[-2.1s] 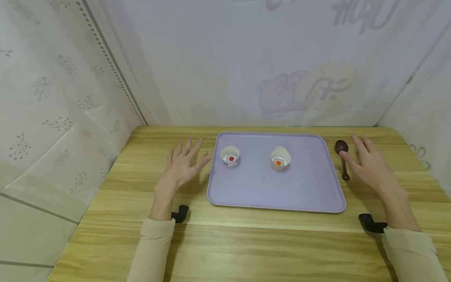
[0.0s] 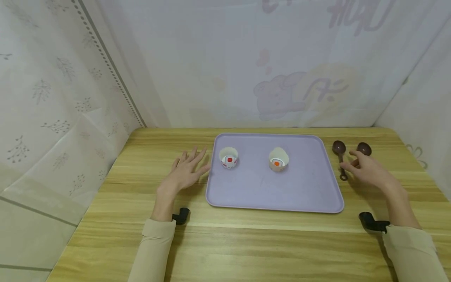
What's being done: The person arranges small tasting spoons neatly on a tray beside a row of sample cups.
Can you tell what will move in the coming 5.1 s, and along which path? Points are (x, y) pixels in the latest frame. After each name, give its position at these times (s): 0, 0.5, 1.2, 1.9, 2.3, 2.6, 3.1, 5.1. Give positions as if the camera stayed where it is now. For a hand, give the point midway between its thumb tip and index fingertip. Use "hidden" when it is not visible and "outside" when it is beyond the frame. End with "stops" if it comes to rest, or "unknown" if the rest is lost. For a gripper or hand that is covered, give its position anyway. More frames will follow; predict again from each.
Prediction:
dark brown measuring spoon: (340, 157) (340, 157) (340, 157) (340, 157) (340, 157) (340, 157) (338, 157) (338, 147)
right hand: (342, 158) (342, 160) (341, 162) (338, 167) (338, 167) (338, 167) (338, 167) (335, 157)

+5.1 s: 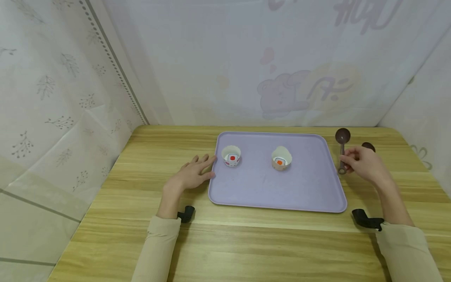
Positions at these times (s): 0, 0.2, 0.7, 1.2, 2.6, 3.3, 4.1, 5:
dark brown measuring spoon: (342, 146) (342, 146) (340, 143) (339, 142) (331, 137) (323, 137) (310, 135) (296, 133)
right hand: (338, 157) (338, 156) (336, 154) (335, 152) (327, 149) (319, 148) (306, 147) (291, 145)

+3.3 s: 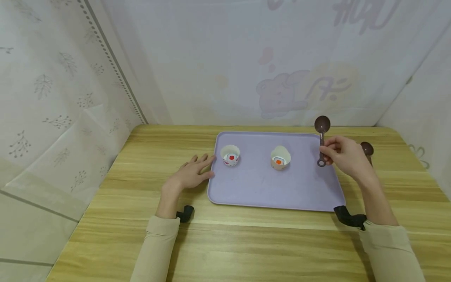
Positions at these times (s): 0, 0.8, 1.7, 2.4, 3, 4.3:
dark brown measuring spoon: (322, 136) (309, 135) (295, 133) (284, 134) (275, 137) (258, 141)
right hand: (318, 148) (305, 147) (290, 145) (280, 146) (271, 148) (252, 152)

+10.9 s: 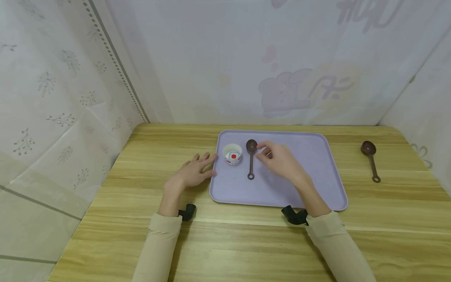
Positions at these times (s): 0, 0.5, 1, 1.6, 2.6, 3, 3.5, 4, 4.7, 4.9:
right hand: (251, 153) (258, 148) (265, 148) (275, 143) (294, 137) (305, 134) (321, 132) (334, 133) (346, 135) (348, 137)

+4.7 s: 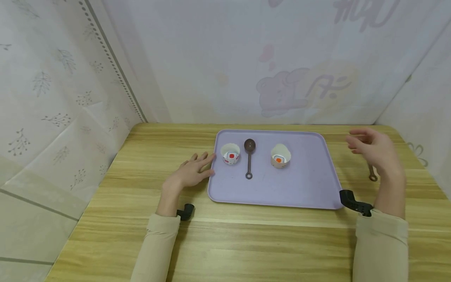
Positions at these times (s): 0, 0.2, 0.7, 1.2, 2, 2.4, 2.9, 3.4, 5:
dark brown measuring spoon: (371, 168) (371, 168) (371, 168) (371, 168) (371, 168) (371, 168) (371, 168) (368, 156) (368, 157)
right hand: (344, 135) (345, 136) (353, 138) (361, 141) (369, 143) (370, 149) (371, 154) (368, 156) (365, 162)

